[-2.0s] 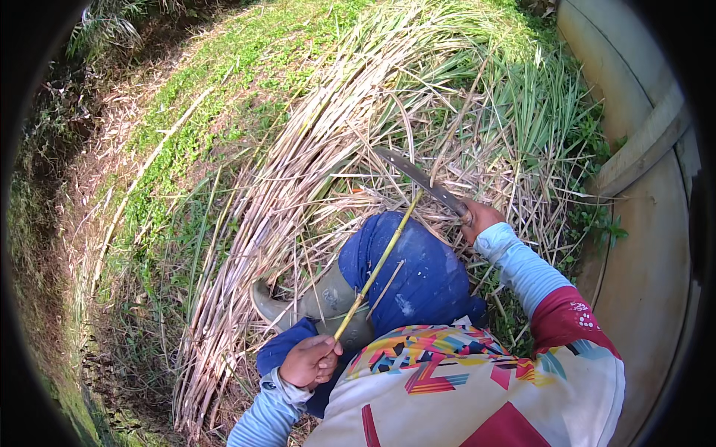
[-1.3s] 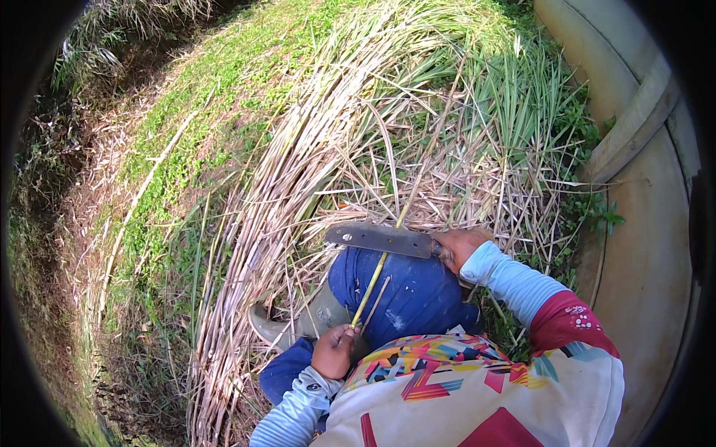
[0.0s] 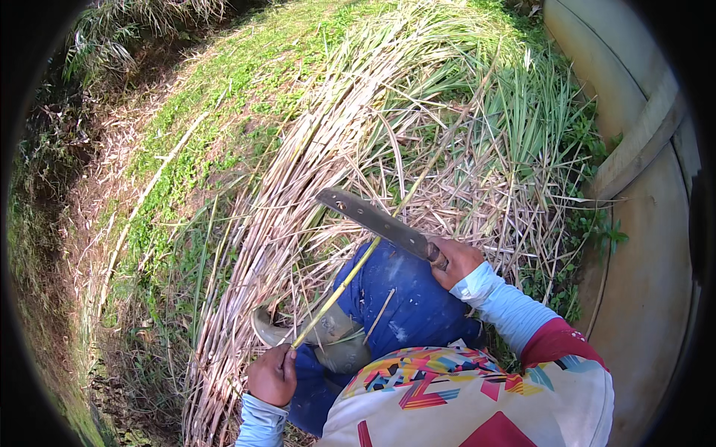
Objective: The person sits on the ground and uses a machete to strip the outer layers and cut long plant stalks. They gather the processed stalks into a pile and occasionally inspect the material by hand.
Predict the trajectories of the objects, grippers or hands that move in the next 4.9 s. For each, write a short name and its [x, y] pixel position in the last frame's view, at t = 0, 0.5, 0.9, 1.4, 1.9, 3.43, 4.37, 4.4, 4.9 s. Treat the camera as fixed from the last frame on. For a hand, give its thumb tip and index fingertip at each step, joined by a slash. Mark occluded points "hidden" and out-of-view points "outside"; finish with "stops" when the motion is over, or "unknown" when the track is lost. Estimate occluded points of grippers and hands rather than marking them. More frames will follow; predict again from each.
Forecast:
machete with wooden handle: [386, 227] [449, 145] [410, 206] [394, 227] [477, 144] [436, 171] [444, 208] [443, 206] [423, 195]
long yellow-green stalk: [369, 251] [384, 241] [369, 252] [372, 262] [387, 249] [370, 253] [357, 310] [357, 310] [366, 280]
left hand: [292, 354]/[289, 348] [295, 362]/[293, 358] [272, 377]/[270, 374] [284, 366]/[279, 366] [269, 383]/[262, 380] [250, 401]/[242, 401] [379, 335]/[371, 323] [381, 334]/[374, 323] [353, 285]/[348, 270]
right hand: [435, 268]/[430, 239] [474, 191]/[477, 174] [461, 226]/[456, 206] [447, 264]/[445, 242] [494, 190]/[498, 175] [469, 217]/[473, 200] [454, 234]/[456, 217] [453, 235]/[455, 217] [448, 245]/[451, 226]

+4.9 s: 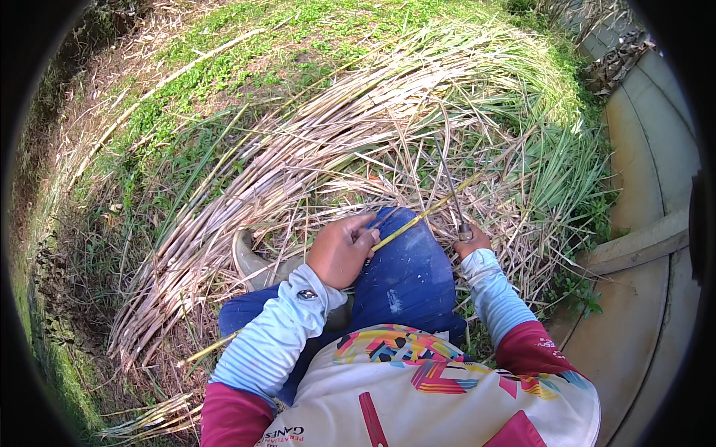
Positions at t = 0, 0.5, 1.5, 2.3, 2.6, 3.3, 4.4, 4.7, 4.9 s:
machete with wooden handle: [452, 190] [416, 226] [479, 184] [427, 202] [429, 174] [411, 204] [406, 217] [432, 192] [396, 220]
long yellow-green stalk: [386, 240] [384, 240] [389, 201] [387, 203] [390, 198] [377, 213] [376, 227] [390, 225] [378, 239]
left hand: [376, 238]/[372, 223] [357, 263]/[351, 260] [296, 259]/[300, 244] [296, 259]/[296, 251] [283, 263]/[277, 270] [287, 282]/[287, 293] [275, 309]/[273, 319] [279, 314]/[277, 317] [283, 312]/[279, 316]
right hand: [455, 244]/[463, 229] [454, 264]/[457, 249] [500, 233]/[505, 220] [455, 255]/[460, 237] [455, 223]/[461, 213] [449, 245]/[453, 231] [454, 254]/[457, 238] [465, 248]/[469, 230] [439, 265]/[443, 242]

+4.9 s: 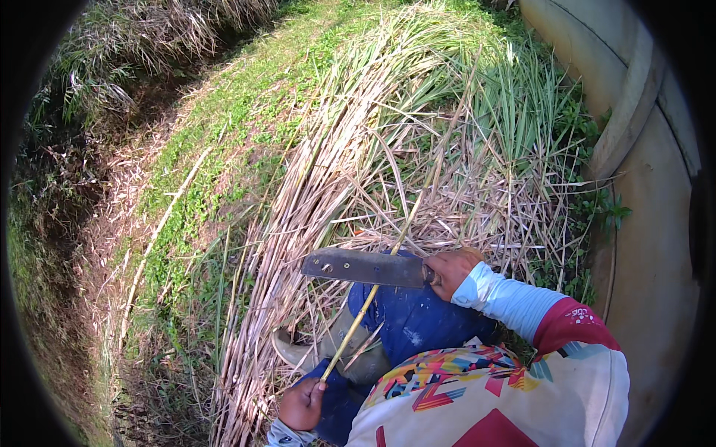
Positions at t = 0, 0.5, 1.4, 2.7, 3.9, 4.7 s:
machete with wooden handle: [378, 268] [380, 261] [401, 229] [440, 195] [405, 253] [448, 184]
long yellow-green stalk: [374, 291] [373, 290] [387, 274] [408, 265] [398, 277] [400, 273]
left hand: [321, 384]/[323, 388] [322, 384]/[322, 386] [328, 388]/[328, 390] [338, 399]/[349, 410] [384, 317]/[391, 325] [367, 347]/[371, 349]
right hand: [437, 284]/[429, 263] [438, 279]/[432, 262] [452, 254]/[452, 237] [474, 235]/[473, 221] [451, 264]/[449, 255] [487, 215]/[489, 206]

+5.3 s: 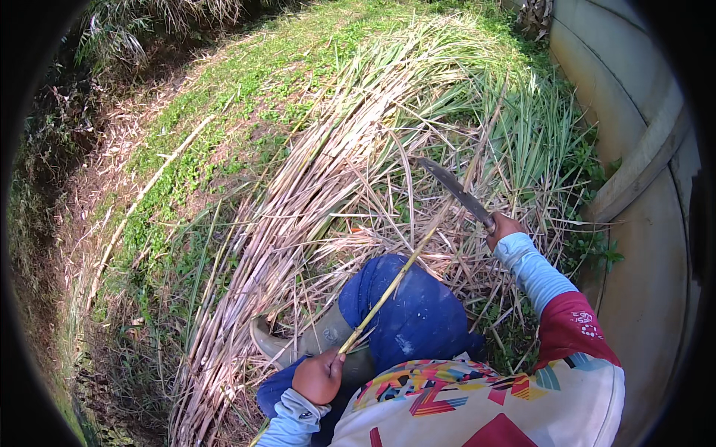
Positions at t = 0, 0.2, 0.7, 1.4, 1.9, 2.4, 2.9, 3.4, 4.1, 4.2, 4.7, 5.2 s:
machete with wooden handle: [459, 193] [398, 285] [402, 260] [361, 301] [425, 213] [460, 179] [423, 222] [373, 250] [373, 254] [378, 254] [327, 273] [253, 393]
long yellow-green stalk: [397, 279] [377, 303] [374, 287] [315, 317] [320, 304] [329, 324] [347, 359] [335, 373] stops
dry strip of stalk husk: hidden hidden [348, 349] [348, 349] [348, 349] [348, 349] [348, 349] [367, 339] [318, 325] [253, 311] hidden hidden
left hand: [341, 357]/[340, 354] [342, 350]/[340, 349] [313, 358]/[309, 356] [289, 359]/[280, 355] [279, 364]/[271, 362] [290, 375]/[282, 376] [328, 407]/[331, 400] [359, 362]/[352, 346] [320, 345]/[316, 343] [270, 320]/[260, 310] [357, 359]/[343, 331] [270, 393]/[275, 383]
right hand: [491, 235]/[492, 223] [455, 287]/[453, 272] [453, 284]/[451, 266] [426, 314]/[416, 293] [462, 264]/[462, 238] [477, 227]/[483, 215] [443, 274]/[449, 260] [418, 287]/[405, 262] [419, 285]/[414, 270] [425, 285]/[417, 271] [385, 326]/[375, 295] [395, 335]/[374, 322]

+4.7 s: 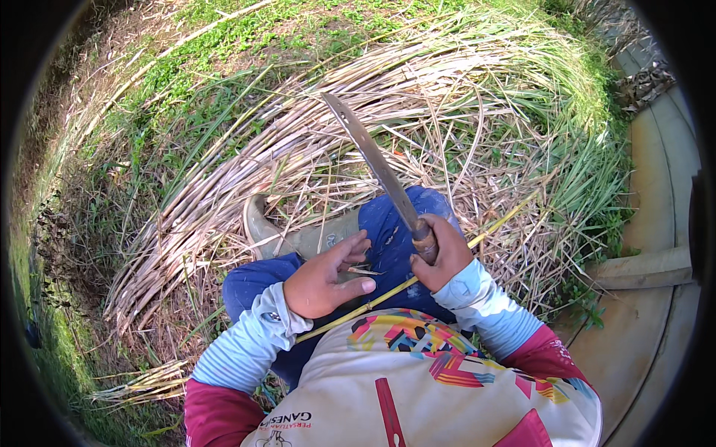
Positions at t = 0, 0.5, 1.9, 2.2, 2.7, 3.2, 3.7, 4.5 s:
machete with wooden handle: [383, 173] [228, 273] [283, 194] [448, 145] [486, 208] [548, 177] [465, 194] [456, 215]
long yellow-green stalk: [394, 292] [394, 292] [394, 292] [502, 238] [475, 230] [447, 218] [447, 204] [429, 227]
left hand: [374, 278]/[365, 242] [247, 280]/[258, 270] [383, 251]/[364, 208] [418, 289]/[406, 235] [412, 249]/[410, 259] [269, 292]/[274, 298] [314, 263]/[319, 271] [344, 276]/[344, 259]
right hand: [413, 258]/[420, 220] [405, 273]/[388, 250] [369, 286]/[375, 232] [444, 243]/[463, 209] [491, 271]/[503, 257] [537, 219]/[541, 214] [490, 252]/[498, 231] [471, 267]/[480, 251]

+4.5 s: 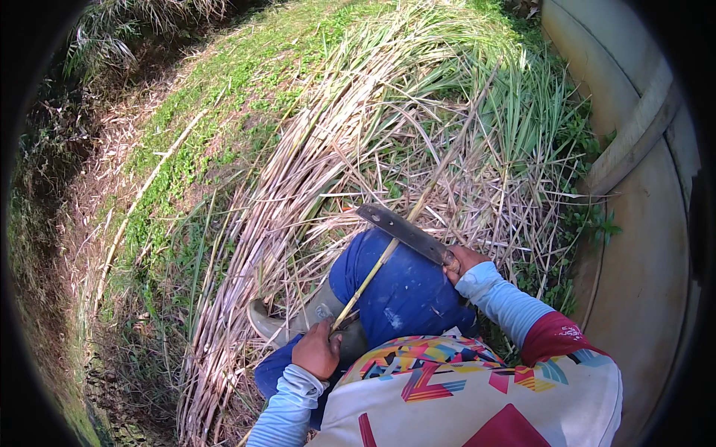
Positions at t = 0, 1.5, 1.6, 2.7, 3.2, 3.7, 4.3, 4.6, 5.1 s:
machete with wooden handle: [409, 236] [398, 214] [382, 231] [396, 255] [380, 275] [399, 237] [422, 226] [412, 231] [445, 174]
long yellow-green stalk: [378, 265] [364, 250] [360, 256] [378, 274] [382, 255] [383, 265] [381, 257] [382, 255] [395, 249]
left hand: [337, 336]/[331, 323] [319, 322]/[318, 318] [322, 320]/[321, 318] [338, 328]/[346, 337] [322, 337]/[328, 349] [320, 356]/[325, 367] [310, 372]/[311, 372] [345, 325]/[348, 323] [349, 320]/[350, 319]
right hand: [448, 270]/[449, 252] [444, 245]/[446, 227] [437, 256]/[437, 238] [448, 267]/[440, 250] [442, 266]/[434, 249] [454, 245]/[450, 232] [464, 251]/[464, 235] [456, 256]/[454, 241] [480, 210]/[478, 199]

